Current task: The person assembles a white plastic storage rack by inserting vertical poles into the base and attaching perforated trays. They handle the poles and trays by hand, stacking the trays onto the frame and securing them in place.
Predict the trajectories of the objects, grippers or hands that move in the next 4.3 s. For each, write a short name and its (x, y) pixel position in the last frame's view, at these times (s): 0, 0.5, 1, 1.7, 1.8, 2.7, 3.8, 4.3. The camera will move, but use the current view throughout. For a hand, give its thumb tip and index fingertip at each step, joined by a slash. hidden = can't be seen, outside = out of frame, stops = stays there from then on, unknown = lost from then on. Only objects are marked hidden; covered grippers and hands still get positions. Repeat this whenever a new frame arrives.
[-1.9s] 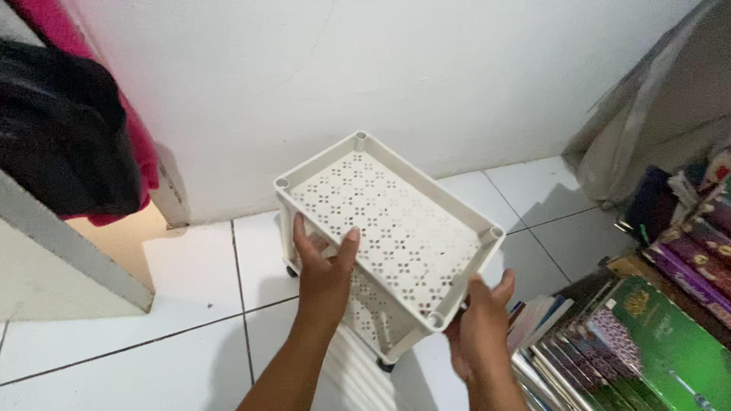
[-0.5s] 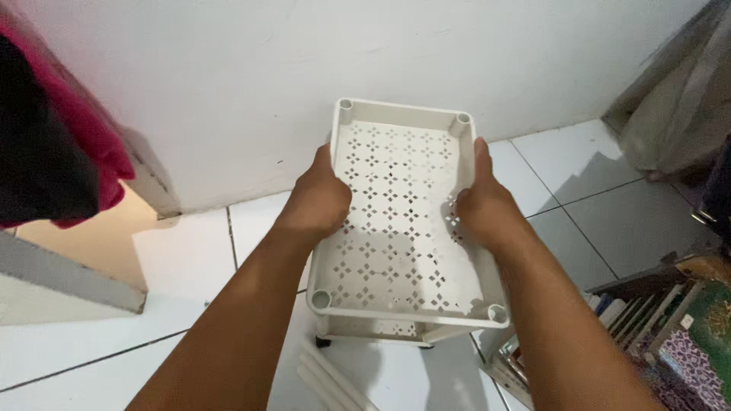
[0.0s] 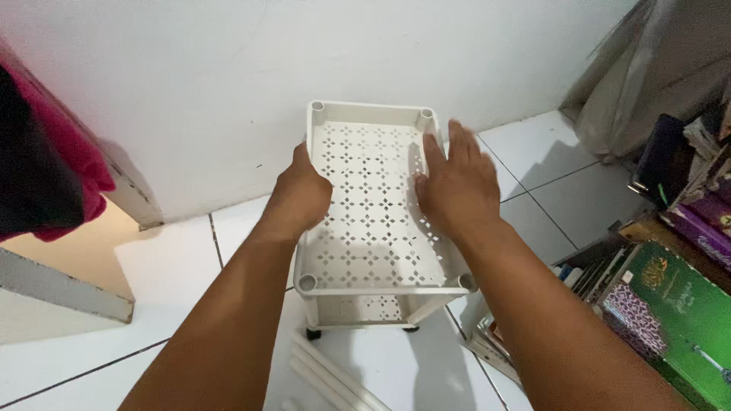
white plastic wheeled rack: (375, 215) (376, 213) (369, 230) stops
bundle of white poles: (331, 377) (331, 377) (331, 377) (331, 377) (330, 385) (310, 379) (248, 236) (369, 151)
left hand: (318, 181)/(308, 148) (319, 181)/(310, 148) (271, 222)/(267, 196) (293, 408)/(271, 370) outside/(265, 373) (278, 365)/(232, 351) (187, 230)/(145, 178) (342, 131)/(318, 74)
right hand: (417, 174)/(428, 125) (420, 175)/(441, 138) (514, 231)/(509, 203) outside/(339, 366) outside/(339, 362) (289, 368)/(294, 354) (176, 228)/(219, 167) (343, 122)/(366, 87)

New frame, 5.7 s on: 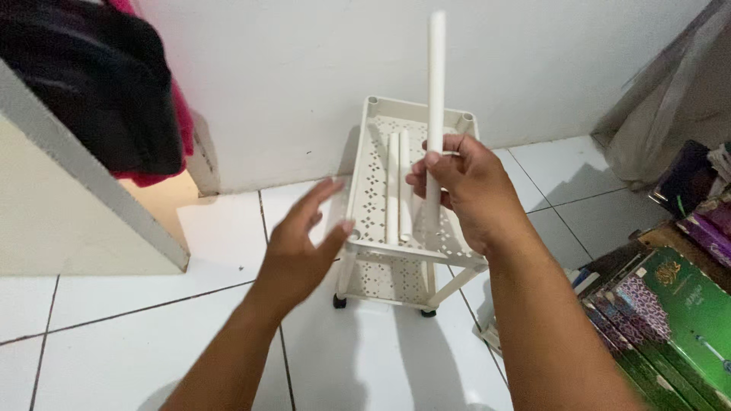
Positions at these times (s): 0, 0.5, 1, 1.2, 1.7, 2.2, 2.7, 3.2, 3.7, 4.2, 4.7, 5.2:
white plastic wheeled rack: (405, 205) (381, 202) (370, 201) (368, 195) (373, 191) (368, 202) (361, 200) (356, 204) (357, 206) (373, 204) (366, 205) (369, 209)
white plastic pole: (435, 126) (388, 143) (359, 149) (349, 155) (354, 158) (295, 170) (319, 176) (285, 174) (303, 176) (257, 181) (263, 182) (201, 93)
left hand: (352, 223)/(340, 183) (357, 259)/(317, 198) (357, 260)/(341, 209) (356, 259)/(342, 213) (355, 254)/(341, 216) (356, 254)/(347, 220) (359, 257)/(346, 221) (355, 253)/(346, 219) (354, 253)/(345, 218) (353, 251)/(347, 220) (350, 249)/(342, 217) (342, 251)/(337, 209)
right hand: (433, 157)/(427, 152) (370, 171)/(378, 159) (348, 198)/(353, 175) (334, 208)/(345, 184) (326, 215)/(333, 197) (304, 112)/(354, 164) (334, 118)/(338, 155) (302, 131)/(359, 169) (319, 122)/(344, 160) (294, 63)/(367, 133) (300, 69)/(351, 135) (413, 187)/(413, 179)

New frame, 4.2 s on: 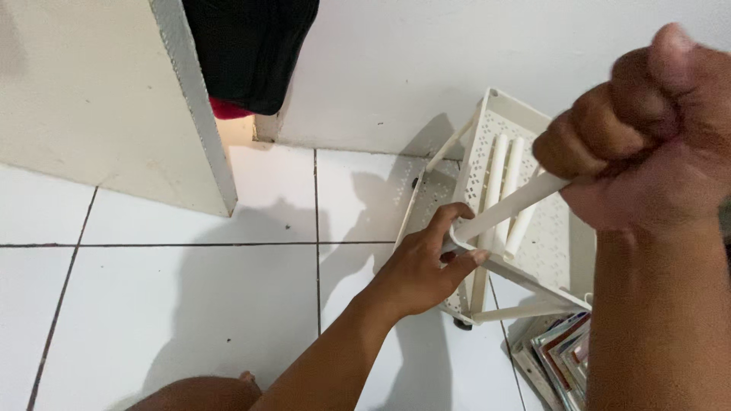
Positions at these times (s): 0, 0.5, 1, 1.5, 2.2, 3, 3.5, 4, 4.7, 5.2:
white plastic wheeled rack: (508, 211) (504, 211) (520, 219) (518, 218) (509, 197) (492, 194) (486, 188) (471, 192) (500, 207) (495, 197)
white plastic pole: (560, 177) (577, 182) (568, 41) stops
white plastic pole: (522, 223) (522, 223) (522, 223) (576, 203) (714, 188) (674, 202) (657, 211) (693, 214) (676, 229) (702, 222)
left hand: (483, 257)/(469, 219) (481, 255)/(464, 215) (478, 256)/(468, 205) (442, 229)/(440, 176) (409, 213)/(380, 198) (499, 252)/(483, 233) (479, 238)/(471, 222) (480, 240)/(467, 225) (483, 242)/(470, 245) (476, 239)/(468, 242)
right hand: (687, 40)/(670, 151) (686, 50)/(653, 148) (541, 202)/(535, 193) (535, 203)/(543, 199) (632, 200)/(637, 175) (601, 217)/(606, 191) (562, 235)/(570, 205) (683, 184)/(608, 181) (639, 166)/(628, 214) outside/(706, 225)

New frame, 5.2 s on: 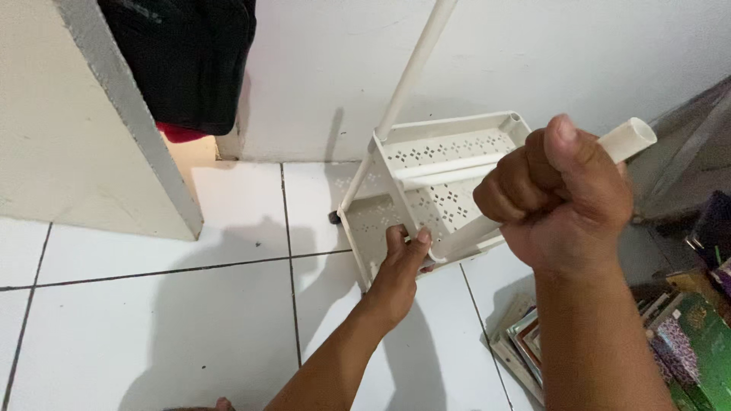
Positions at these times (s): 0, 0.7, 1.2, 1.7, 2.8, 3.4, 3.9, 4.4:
white plastic wheeled rack: (434, 192) (442, 198) (451, 212) (455, 214) (460, 216) (450, 214) (437, 207) (443, 209)
white plastic pole: (537, 192) (548, 202) (549, 222) (553, 221) (517, 198) (376, 91) stops
white plastic pole: (448, 167) (448, 167) (448, 167) (448, 167) (448, 167) (438, 173) (497, 131) (682, 213)
left hand: (422, 233)/(421, 237) (431, 235)/(418, 227) (436, 233)/(441, 236) (443, 235)/(451, 243) (422, 221)/(434, 231) (357, 187)/(363, 174) (360, 179)/(333, 155) (348, 196)/(300, 166)
right hand: (571, 125)/(576, 195) (621, 156)/(588, 218) (584, 148)/(573, 229) (612, 190)/(595, 241) (656, 135)/(541, 157) (488, 191)/(480, 187) (517, 192)/(518, 187) (597, 245)/(590, 239)

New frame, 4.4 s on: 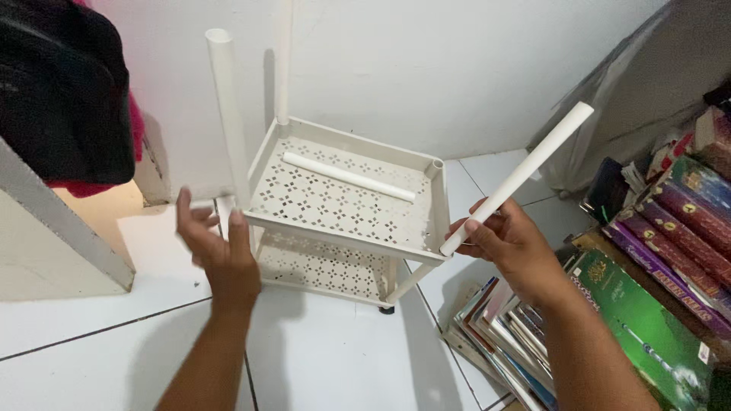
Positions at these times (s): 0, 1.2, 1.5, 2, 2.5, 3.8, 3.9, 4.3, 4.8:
white plastic wheeled rack: (340, 211) (345, 207) (347, 207) (348, 199) (347, 206) (344, 206) (344, 203) (347, 206) (353, 203)
white plastic pole: (516, 179) (509, 190) (517, 197) (518, 203) (506, 202) (497, 198) (499, 198) (490, 205) (338, 167)
left hand: (240, 215)/(192, 194) (419, 242)/(406, 235) (423, 246)/(417, 240) (423, 246)/(416, 242) (418, 252)/(411, 249) (418, 248)/(430, 255) (416, 247)/(429, 255) (413, 248)/(426, 259) (398, 246)/(410, 259)
right hand: (470, 219)/(470, 215) (527, 159)/(490, 138) (542, 134)/(551, 179) (534, 129)/(536, 173) (549, 150)/(556, 193) (501, 157)/(519, 200) (503, 156)/(515, 195) (491, 160)/(499, 193) (421, 155)/(419, 159)

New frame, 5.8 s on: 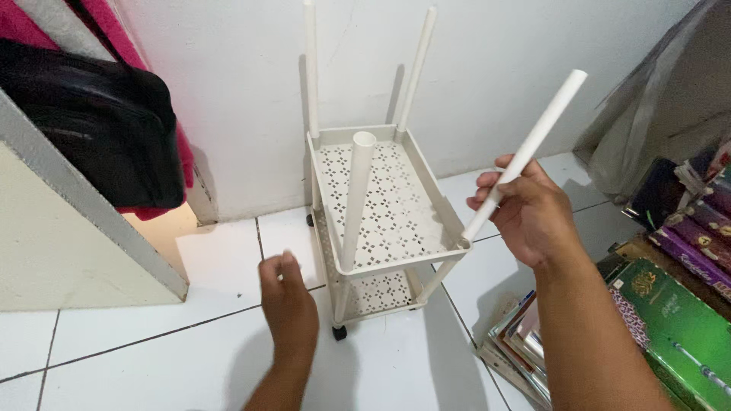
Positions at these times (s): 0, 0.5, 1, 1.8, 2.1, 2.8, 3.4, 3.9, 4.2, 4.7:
white plastic wheeled rack: (379, 223) (377, 221) (379, 213) (374, 213) (370, 211) (374, 214) (376, 211) (374, 209) (375, 209) (387, 209)
white plastic pole: (524, 155) (521, 184) (489, 186) (486, 179) (489, 186) (507, 190) (523, 174) (509, 176) (519, 185) (567, 207)
left hand: (286, 255)/(293, 262) (459, 282)/(452, 253) (432, 267)/(437, 256) (432, 261)/(431, 264) (430, 261)/(433, 262) (427, 262)/(434, 258) (431, 258)/(436, 252) (433, 262)/(432, 257) (428, 262)/(436, 258) (443, 263)/(440, 262)
right hand: (503, 184)/(499, 159) (508, 152)/(514, 192) (477, 178)/(492, 209) (494, 152)/(525, 179) (492, 151)/(512, 182) (508, 138)/(521, 177) (492, 137)/(507, 175) (475, 169)/(487, 208) (474, 169)/(482, 206) (487, 175)/(480, 212)

